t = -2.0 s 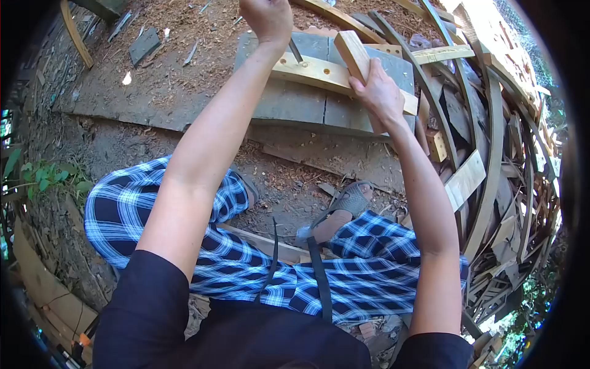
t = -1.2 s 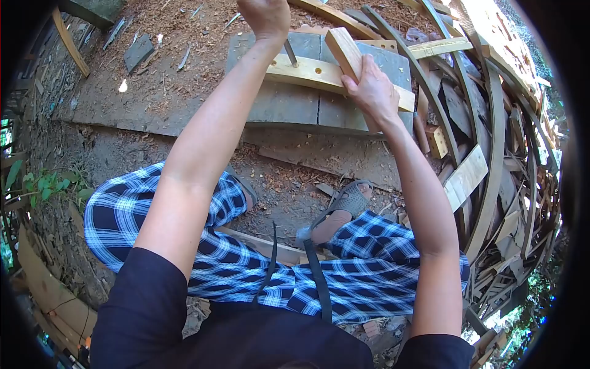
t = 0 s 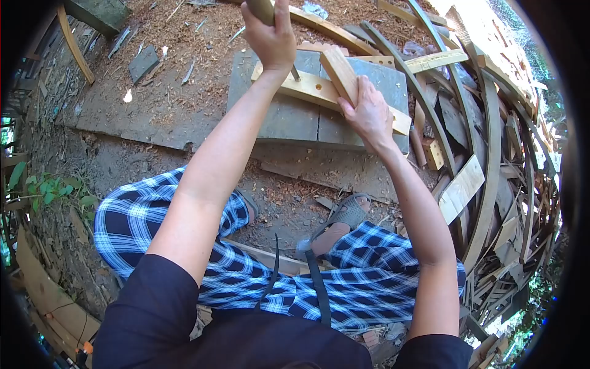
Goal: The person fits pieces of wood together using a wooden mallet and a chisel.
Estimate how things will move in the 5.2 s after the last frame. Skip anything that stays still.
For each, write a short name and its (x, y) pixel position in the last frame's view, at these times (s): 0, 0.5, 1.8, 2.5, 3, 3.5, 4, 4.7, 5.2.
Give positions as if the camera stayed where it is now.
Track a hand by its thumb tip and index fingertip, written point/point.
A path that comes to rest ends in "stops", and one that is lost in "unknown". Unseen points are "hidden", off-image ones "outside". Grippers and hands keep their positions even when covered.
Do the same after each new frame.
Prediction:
chisel with a round wooden handle: (274, 32) (274, 24) (305, 26) (260, 23) (251, 42) (283, 43) (291, 39) (307, 41) (305, 43)
wooden block mallet: (346, 83) (348, 93) hidden (370, 69) (349, 64) (348, 64) (347, 62) (373, 46) (403, 30)
left hand: outside/(269, 5) (298, 7)/(277, 13) (335, 17)/(308, 14) outside/(254, 1) (251, 8)/(249, 21) (294, 2)/(287, 26) (315, 18)/(306, 32) (326, 41)/(319, 43) (327, 35)/(319, 48)
right hand: (343, 101)/(359, 84) (352, 121)/(371, 102) unknown

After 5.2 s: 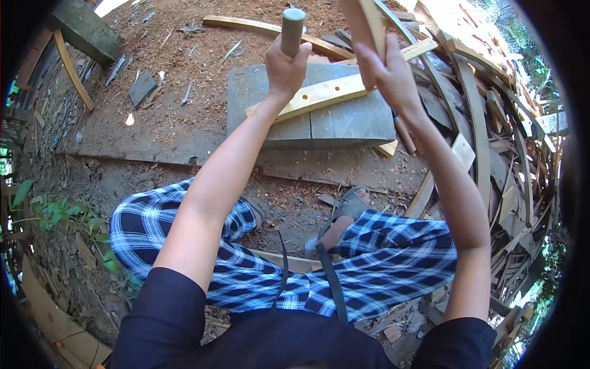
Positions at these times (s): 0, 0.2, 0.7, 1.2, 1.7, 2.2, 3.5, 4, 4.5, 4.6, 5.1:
chisel with a round wooden handle: (289, 52) (287, 48) (288, 38) (293, 37) (278, 36) (237, 49) (284, 23) (287, 26) (282, 27) (280, 27) (247, 39)
wooden block mallet: (366, 28) (336, 54) (336, 69) (333, 72) (333, 71) (330, 76) (343, 52) (347, 46) (350, 41) (340, 61) (342, 66)
left hand: (307, 43)/(301, 55) (305, 41)/(298, 52) (305, 30)/(300, 37) (314, 22)/(312, 29) (290, 14)/(288, 25) (224, 23)/(226, 32) (299, 12)/(280, 14) (302, 16)/(284, 15) (297, 14)/(280, 14) (294, 13)/(276, 13) (243, 17)/(236, 24)
right hand: (358, 48)/(371, 46) (339, 75)/(356, 67) (337, 89)/(354, 84) (336, 95)/(351, 89) (334, 95)/(350, 89) (334, 98)/(350, 91) (356, 69)/(363, 71) outside (344, 62)/(360, 64) (335, 83)/(352, 82) (333, 93)/(351, 89)

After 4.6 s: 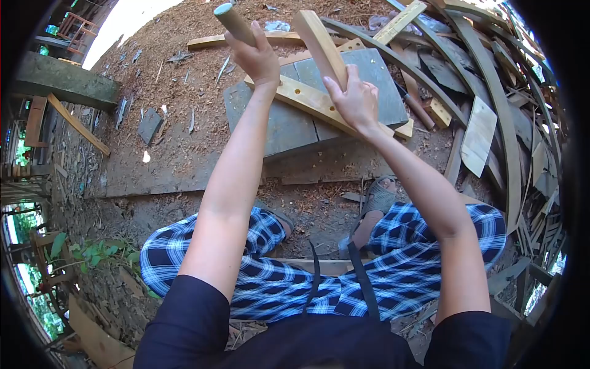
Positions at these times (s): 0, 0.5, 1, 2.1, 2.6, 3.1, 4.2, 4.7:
chisel with a round wooden handle: (249, 40) (228, 57) (213, 78) (236, 71) (235, 67) (239, 54) (244, 62) (242, 70)
wooden block mallet: (324, 54) (328, 59) (311, 61) (317, 48) (325, 51) (321, 33) (324, 37) (324, 40)
curved wooden rail with drilled holes: (313, 101) (313, 100) (307, 104) (312, 108) (310, 106) (309, 89) stops
left hand: (256, 21)/(240, 27) (215, 37)/(213, 45) (192, 57)/(202, 67) (229, 35)/(232, 56) (224, 32)/(220, 45) (232, 23)/(233, 37) (236, 25)/(237, 41) (226, 35)/(231, 49)
right hand: (325, 79)/(344, 71) (326, 90)/(345, 80) (321, 91)/(335, 77) (320, 72)/(336, 61) (323, 75)/(341, 65) (320, 50)/(338, 44) (317, 51)/(335, 43) (315, 50)/(333, 42)

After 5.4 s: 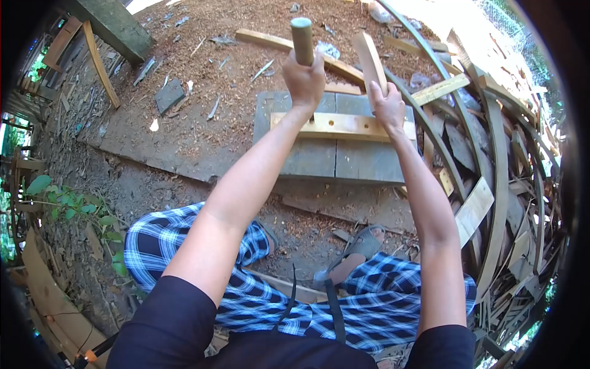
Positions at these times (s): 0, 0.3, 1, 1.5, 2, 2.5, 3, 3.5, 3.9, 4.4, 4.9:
chisel with a round wooden handle: (305, 59) (324, 65) (323, 69) (306, 67) (257, 97) (267, 75) (321, 82) (305, 126) (315, 76) (323, 67) (326, 68)
wooden block mallet: (372, 69) (379, 66) (407, 55) (369, 82) (371, 83) (367, 112) (380, 115) (391, 92) (374, 88) (376, 98) (383, 98)
curved wooden rail with drilled holes: (341, 126) (341, 126) (341, 126) (349, 126) (347, 126) (349, 126) (341, 138) (319, 134) (317, 129) (317, 127) (314, 125)
left hand: (318, 47)/(315, 60) (340, 54)/(334, 57) (340, 59)/(333, 64) (325, 48)/(317, 58) (244, 75)/(247, 83) (252, 42)/(257, 59) (349, 93)/(320, 76) (326, 141)/(344, 110) (337, 49)/(328, 59) (327, 35)/(326, 51) (335, 39)/(329, 57)

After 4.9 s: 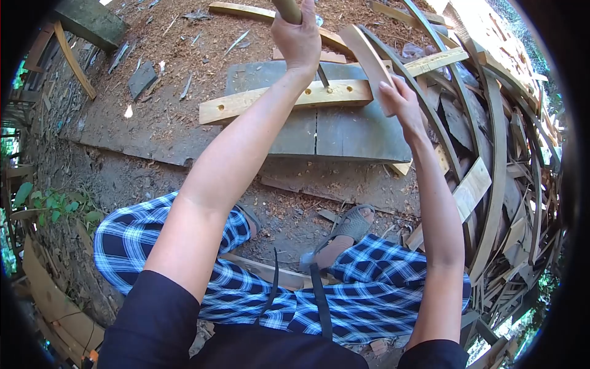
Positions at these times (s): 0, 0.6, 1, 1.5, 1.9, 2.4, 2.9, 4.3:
chisel with a round wooden handle: (301, 32) (308, 37) (319, 38) (333, 30) (345, 34) (341, 35) (337, 28) (283, 106)
wooden block mallet: (371, 66) (349, 58) (351, 58) (358, 68) (459, 7) (407, 31) (373, 51) (342, 48)
curved wooden rail with drilled holes: (290, 97) (296, 97) (299, 96) (293, 97) (285, 98) (285, 98) (285, 98) (296, 139)
left hand: outside/(304, 20) outside/(309, 17) outside/(321, 16) (353, 7)/(339, 16) (367, 22)/(355, 25) (365, 22)/(353, 27) (358, 15)/(347, 26) (321, 120)/(292, 105)
right hand: (380, 84)/(377, 81) (353, 82)/(369, 66) (355, 82)/(370, 66) (354, 82)/(369, 66) outside unknown

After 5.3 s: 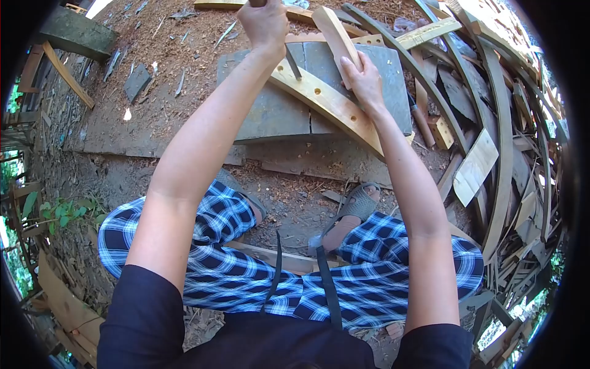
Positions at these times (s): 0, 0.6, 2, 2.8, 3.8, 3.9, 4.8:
chisel with a round wooden handle: (275, 30) (266, 36) (294, 26) (286, 19) (214, 48) (213, 49) (240, 32)
wooden block mallet: (339, 44) (336, 45) outside outside (305, 37) (303, 37) (315, 35)
curved wooden rail with drilled holes: (330, 103) (329, 107) (329, 107) (329, 107) (299, 77) (297, 78) (300, 85)
left hand: outside/(273, 5) outside/(254, 9) (315, 6)/(299, 8) (307, 3)/(294, 5) (199, 26)/(202, 34) (198, 27)/(202, 36) outside/(232, 5)
right hand: (342, 59)/(353, 53) (337, 60)/(353, 49) outside (351, 2)/outside (312, 66)/(329, 45) (311, 65)/(328, 44) (317, 64)/(336, 46)

